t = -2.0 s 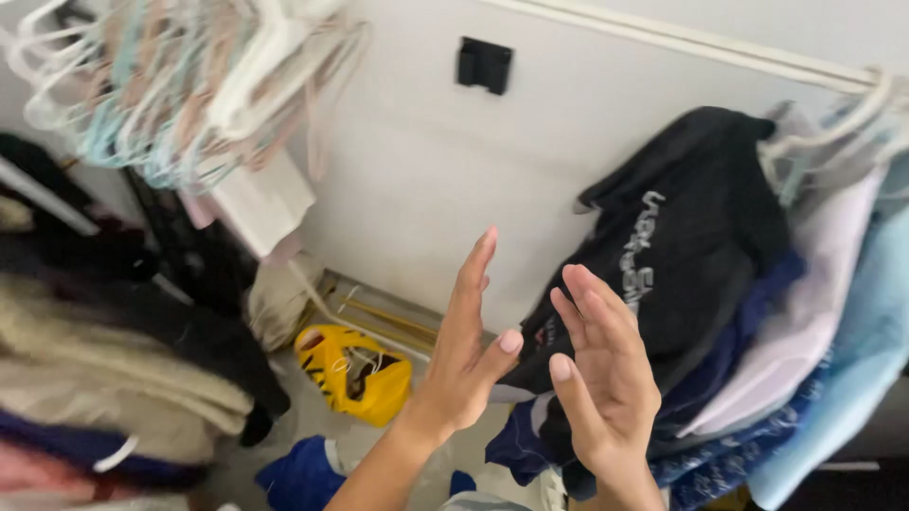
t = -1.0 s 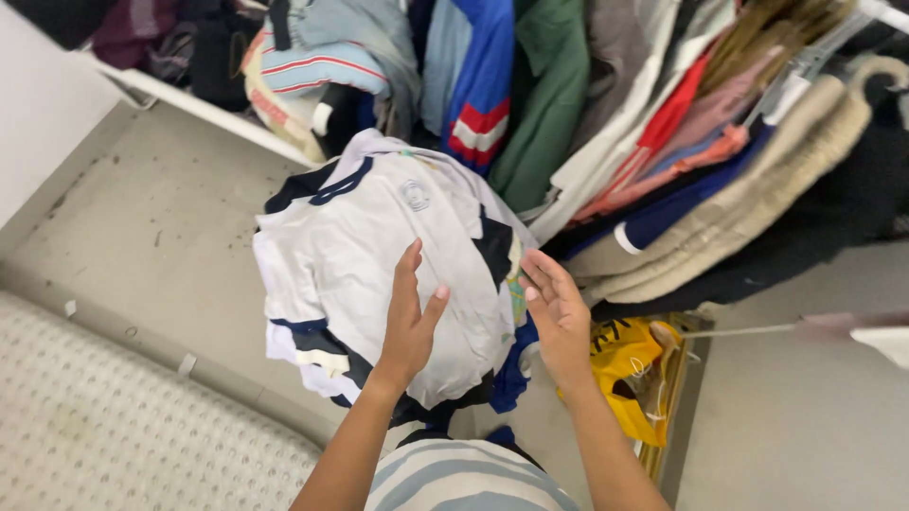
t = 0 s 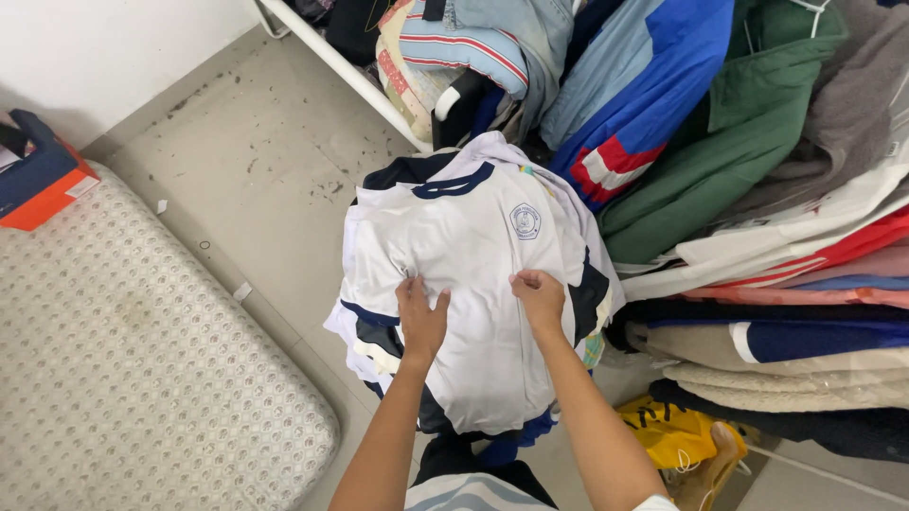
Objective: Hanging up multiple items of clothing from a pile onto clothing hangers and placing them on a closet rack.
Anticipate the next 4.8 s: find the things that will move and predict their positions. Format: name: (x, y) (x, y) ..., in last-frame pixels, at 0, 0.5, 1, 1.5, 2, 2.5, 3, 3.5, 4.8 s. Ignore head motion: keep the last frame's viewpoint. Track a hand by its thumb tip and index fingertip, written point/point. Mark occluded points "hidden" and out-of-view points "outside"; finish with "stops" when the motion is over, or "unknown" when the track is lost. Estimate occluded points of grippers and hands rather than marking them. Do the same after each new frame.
white T-shirt with navy collar: (469, 291) (497, 318) (633, 463) outside outside outside outside outside outside
left hand: (446, 291)/(421, 278) (465, 299)/(465, 277) (600, 464)/(623, 474) outside/(861, 464) outside outside outside outside outside
right hand: (512, 278)/(517, 275) (555, 304)/(526, 292) (611, 376)/(582, 361) (809, 509)/(776, 485) outside outside outside outside outside

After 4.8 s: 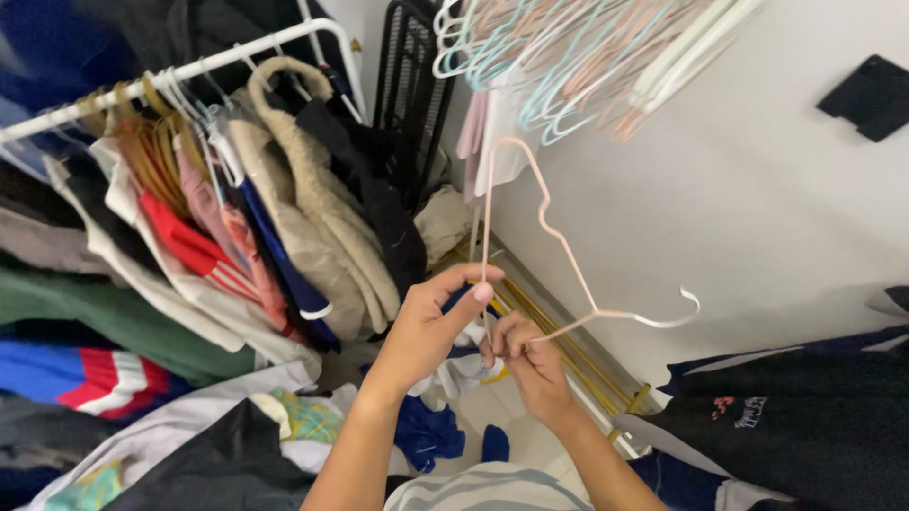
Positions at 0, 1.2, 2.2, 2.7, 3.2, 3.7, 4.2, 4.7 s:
white T-shirt with navy collar: (457, 366) (273, 442) (319, 383) (324, 391) (327, 392) (321, 407) (317, 400) (352, 386)
thin pink wire hanger: (540, 270) (315, 381) (316, 342) (281, 328) (246, 367) (295, 349) (356, 299) (358, 303)
left hand: (484, 289)/(489, 289) (212, 444)/(206, 374) (255, 402)/(242, 377) (211, 400)/(207, 381) (216, 389)/(208, 405) (264, 372)/(254, 381) (202, 427)/(196, 429) (254, 391)/(241, 378)
right hand: (503, 357)/(516, 356) (364, 337)/(373, 357) (328, 330)/(350, 331) (391, 290)/(386, 296) (397, 283)/(388, 279) (356, 334)/(356, 325) (405, 286)/(392, 281) (408, 297)/(398, 287)

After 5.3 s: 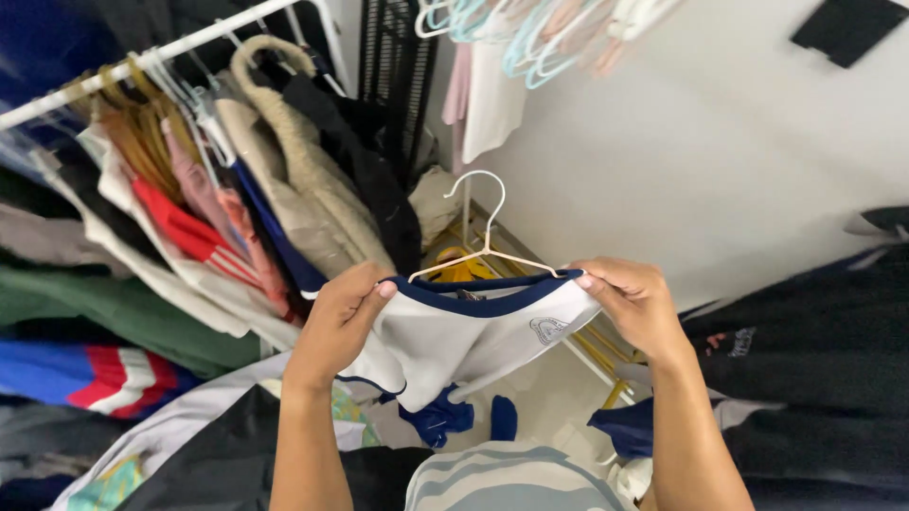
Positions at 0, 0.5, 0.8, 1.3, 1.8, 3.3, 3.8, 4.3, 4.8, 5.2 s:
white T-shirt with navy collar: (469, 338) (568, 341) (608, 353) (711, 387) (775, 371) (834, 389) stops
thin pink wire hanger: (487, 258) (625, 266) (717, 255) outside outside outside outside hidden hidden hidden
left hand: (394, 284)/(390, 286) (538, 251)/(534, 248) (629, 230)/(629, 219) outside/(877, 202) outside outside (796, 302)/(786, 229) (392, 372)/(350, 315) outside outside
right hand: (580, 277)/(569, 269) (701, 343)/(690, 328) (785, 370)/(773, 358) outside outside outside (774, 340)/(826, 303) (449, 329)/(443, 287) outside outside

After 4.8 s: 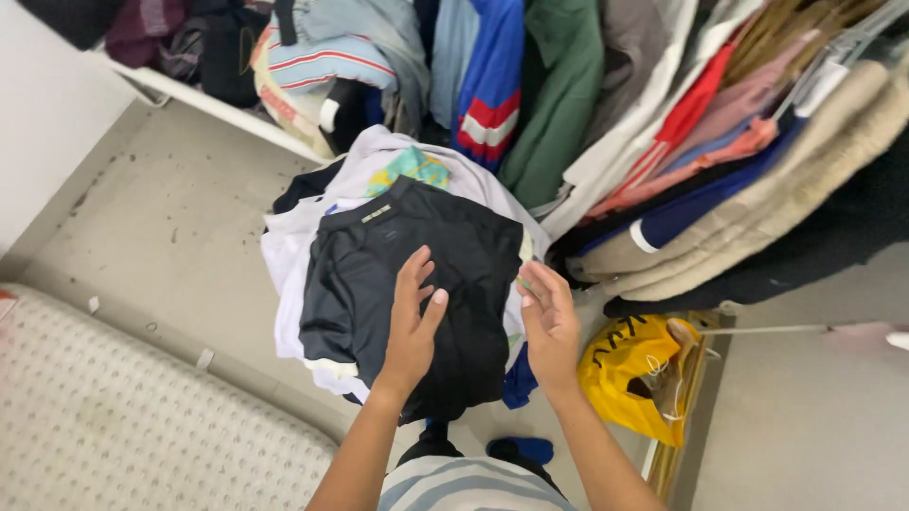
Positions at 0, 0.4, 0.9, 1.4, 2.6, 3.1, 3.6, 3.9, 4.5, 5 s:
black collared sports shirt: (412, 291) (412, 291) (426, 290) (480, 303) (738, 439) (767, 505) outside (839, 506) (841, 508) outside
left hand: (445, 295)/(428, 250) (359, 272)/(334, 256) (364, 270)/(354, 266) (470, 276)/(467, 276) (898, 475)/(888, 482) outside outside outside outside outside
right hand: (524, 298)/(531, 265) (448, 273)/(447, 247) (415, 264)/(409, 259) (495, 267)/(485, 264) outside outside outside outside outside outside

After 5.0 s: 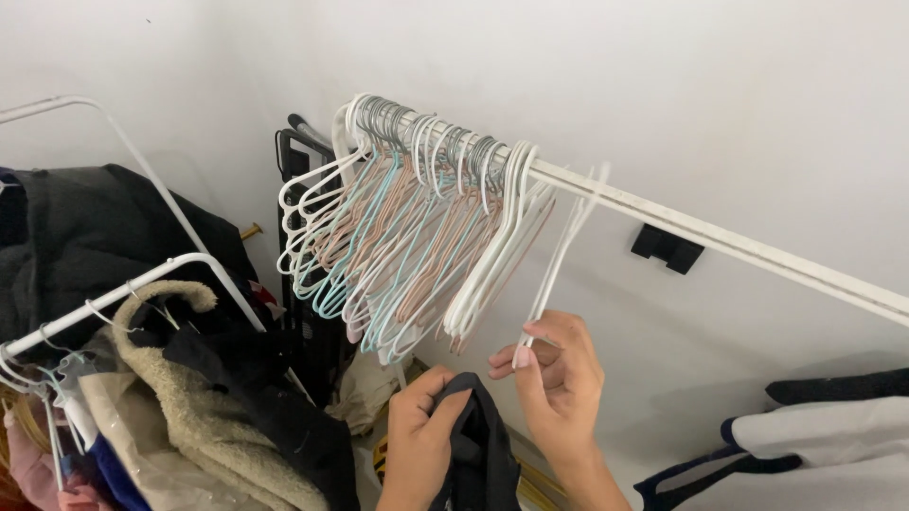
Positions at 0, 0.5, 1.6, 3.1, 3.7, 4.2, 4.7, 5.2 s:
black collared sports shirt: (476, 447) (472, 475) outside outside outside outside outside outside
wide white plastic hanger: (561, 255) (639, 270) (586, 392) outside outside outside outside outside
left hand: (465, 388)/(460, 406) (464, 405)/(466, 406) (460, 435)/(462, 407) outside outside outside outside outside
right hand: (523, 347)/(526, 327) (563, 340)/(576, 323) (522, 494)/(539, 499) outside outside outside outside outside

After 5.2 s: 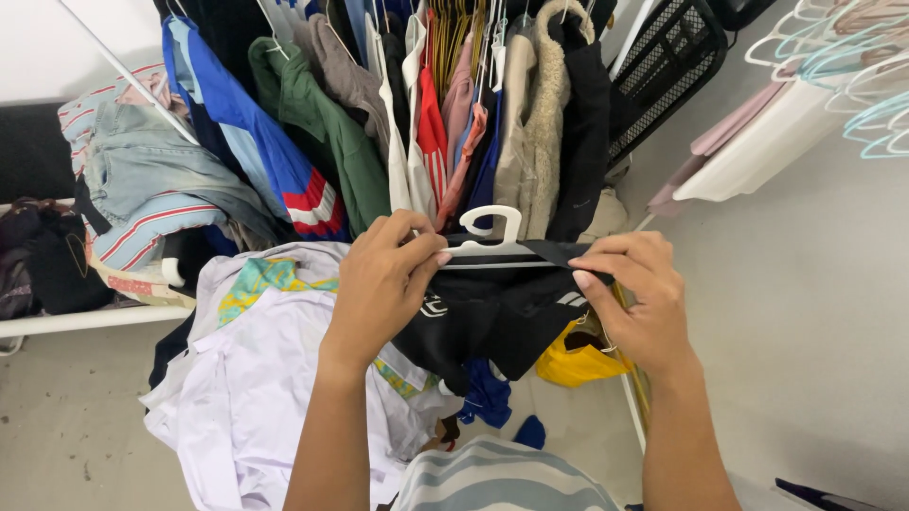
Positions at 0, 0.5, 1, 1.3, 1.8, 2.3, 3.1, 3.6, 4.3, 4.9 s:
black collared sports shirt: (497, 312) (520, 302) (528, 307) (526, 300) (507, 297) (514, 282) (519, 306) (522, 296) (527, 311) (528, 324)
wide white plastic hanger: (490, 253) (514, 254) (499, 265) (498, 266) (507, 244) (530, 233) (540, 253) (574, 253) (547, 265) (538, 261)
left hand: (444, 254)/(438, 248) (484, 264)/(472, 256) (471, 273)/(453, 274) (469, 276)/(451, 278) (488, 253)/(469, 250) (469, 244)/(437, 228) (463, 247)/(452, 229) (456, 277)/(425, 245) (479, 254)/(474, 238) (516, 268)/(512, 247)
right hand: (578, 273)/(580, 262) (606, 253)/(617, 241) (610, 250)/(613, 232) (626, 244)/(628, 234) (546, 266)/(561, 220) (579, 202)/(563, 208) (573, 230)/(558, 234) (628, 214)/(609, 230) (595, 234)/(579, 244) (590, 261)/(592, 252)

